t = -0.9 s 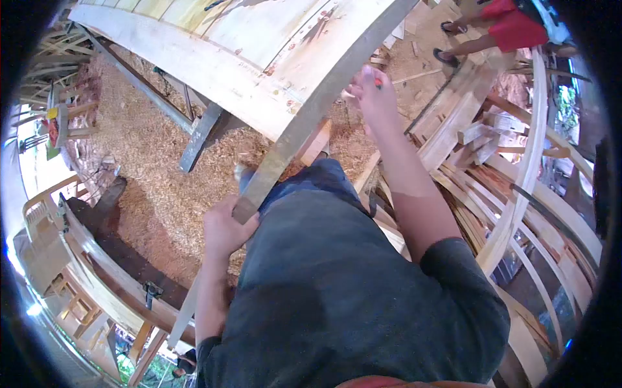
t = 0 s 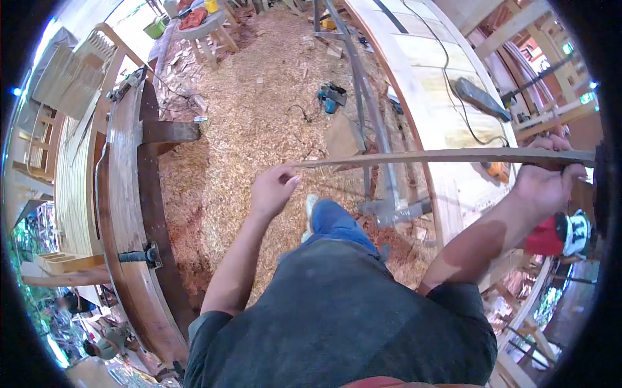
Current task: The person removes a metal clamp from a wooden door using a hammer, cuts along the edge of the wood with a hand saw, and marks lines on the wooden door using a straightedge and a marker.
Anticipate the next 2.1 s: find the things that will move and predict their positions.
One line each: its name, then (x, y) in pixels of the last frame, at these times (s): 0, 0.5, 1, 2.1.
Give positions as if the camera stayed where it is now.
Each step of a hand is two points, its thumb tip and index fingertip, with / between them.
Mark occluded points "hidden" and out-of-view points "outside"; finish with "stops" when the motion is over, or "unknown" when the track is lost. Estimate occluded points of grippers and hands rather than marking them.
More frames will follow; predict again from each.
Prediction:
long wooden straightedge: (505, 155) outside outside outside
red marker: (473, 123) outside outside hidden
left hand: (298, 181)/(291, 180) (228, 210)/(224, 217) (213, 107)/(210, 110) (225, 21)/(223, 24)
right hand: (580, 173)/(565, 136) outside outside outside

